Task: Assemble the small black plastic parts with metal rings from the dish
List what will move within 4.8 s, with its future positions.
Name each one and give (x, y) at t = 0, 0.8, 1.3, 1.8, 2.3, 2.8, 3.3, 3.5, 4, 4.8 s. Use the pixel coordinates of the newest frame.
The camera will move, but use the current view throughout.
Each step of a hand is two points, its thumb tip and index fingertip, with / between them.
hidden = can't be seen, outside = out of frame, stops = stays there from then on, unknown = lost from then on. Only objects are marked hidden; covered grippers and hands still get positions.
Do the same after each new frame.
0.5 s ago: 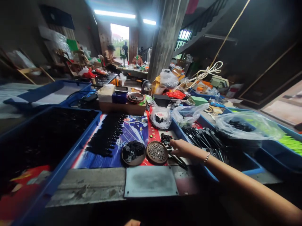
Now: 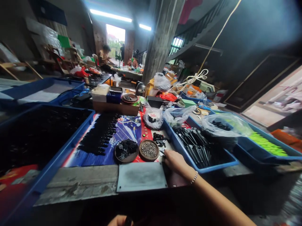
long black plastic arm: hidden (136, 206) (126, 209) (123, 220) (123, 219) (123, 218) (122, 213) (125, 219) (129, 222) outside
small metal ring: hidden hidden hidden hidden hidden hidden (123, 207) (125, 213) hidden hidden
right hand: (164, 159)/(165, 157) (142, 213)/(146, 216) (146, 201)/(144, 203) (133, 158)/(130, 159) (132, 156)/(132, 159) (132, 155)/(129, 157) (130, 195)/(127, 201) (128, 199)/(126, 209) (132, 212)/(130, 220) (134, 214)/(131, 217)

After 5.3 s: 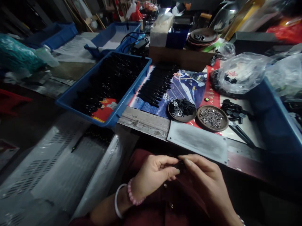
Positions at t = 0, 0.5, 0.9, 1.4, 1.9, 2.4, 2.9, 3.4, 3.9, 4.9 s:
long black plastic arm: (180, 166) (178, 166) (178, 167) (179, 167) (183, 167) (171, 149) (179, 148) (190, 158) (193, 162) (179, 158)
small metal ring: hidden hidden hidden hidden (187, 167) (171, 137) (180, 141) hidden hidden (180, 156)
left hand: (182, 170)/(181, 162) (183, 170)/(179, 165) (180, 169)/(178, 163) (178, 168)/(180, 165) (187, 167)/(184, 167) (172, 138)/(171, 140) (182, 142)/(179, 146) (191, 155)/(188, 160) (192, 157)/(186, 163) (183, 157)/(178, 160)
right hand: (184, 161)/(179, 159) (184, 160)/(179, 160) (182, 156)/(178, 160) (184, 158)/(181, 161) (187, 167)/(182, 163) (174, 164)/(174, 157) (192, 158)/(190, 151) (194, 154)/(189, 154) (199, 162)/(192, 156) (230, 118)/(231, 116)

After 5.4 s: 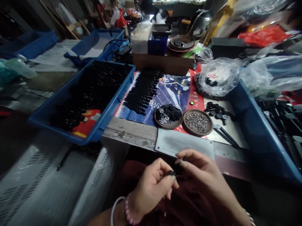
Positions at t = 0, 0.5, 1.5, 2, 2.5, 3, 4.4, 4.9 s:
long black plastic arm: (170, 174) (170, 175) (173, 182) (170, 179) (168, 172) (158, 155) hidden (170, 160)
short black plastic cap with stem: (178, 168) (179, 167) (176, 179) (172, 174) (169, 169) (161, 150) hidden (172, 156)
left hand: (174, 175)/(171, 177) (174, 176)/(171, 178) (181, 184)/(177, 181) (176, 180)/(174, 167) (174, 174)/(172, 163) (162, 156)/(157, 143) unknown
right hand: (180, 161)/(179, 158) (182, 155)/(179, 160) (174, 169)/(185, 178) (172, 160)/(181, 172) (171, 156)/(176, 167) (201, 125)/(202, 120) (206, 119)/(199, 116) (184, 160)/(184, 163)

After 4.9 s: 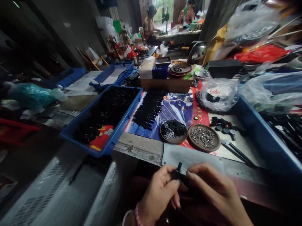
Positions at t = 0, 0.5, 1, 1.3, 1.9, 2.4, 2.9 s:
long black plastic arm: (176, 175) (171, 178) (174, 187) (176, 194) (176, 198) (177, 195) (172, 184)
short black plastic cap with stem: (178, 171) (175, 173) (178, 182) (180, 189) (181, 192) (179, 193) (173, 182)
left hand: (180, 179)/(180, 174) (173, 184)/(177, 174) (174, 193)/(180, 184) (175, 201)/(181, 191) (174, 206)/(179, 197) (182, 197)/(187, 201) (173, 186)/(180, 189)
right hand: (189, 175)/(189, 178) (177, 184)/(177, 187) (177, 189)/(182, 185) (178, 196)/(177, 184) (175, 199)/(174, 189) (180, 188)/(178, 191) (172, 179)/(172, 183)

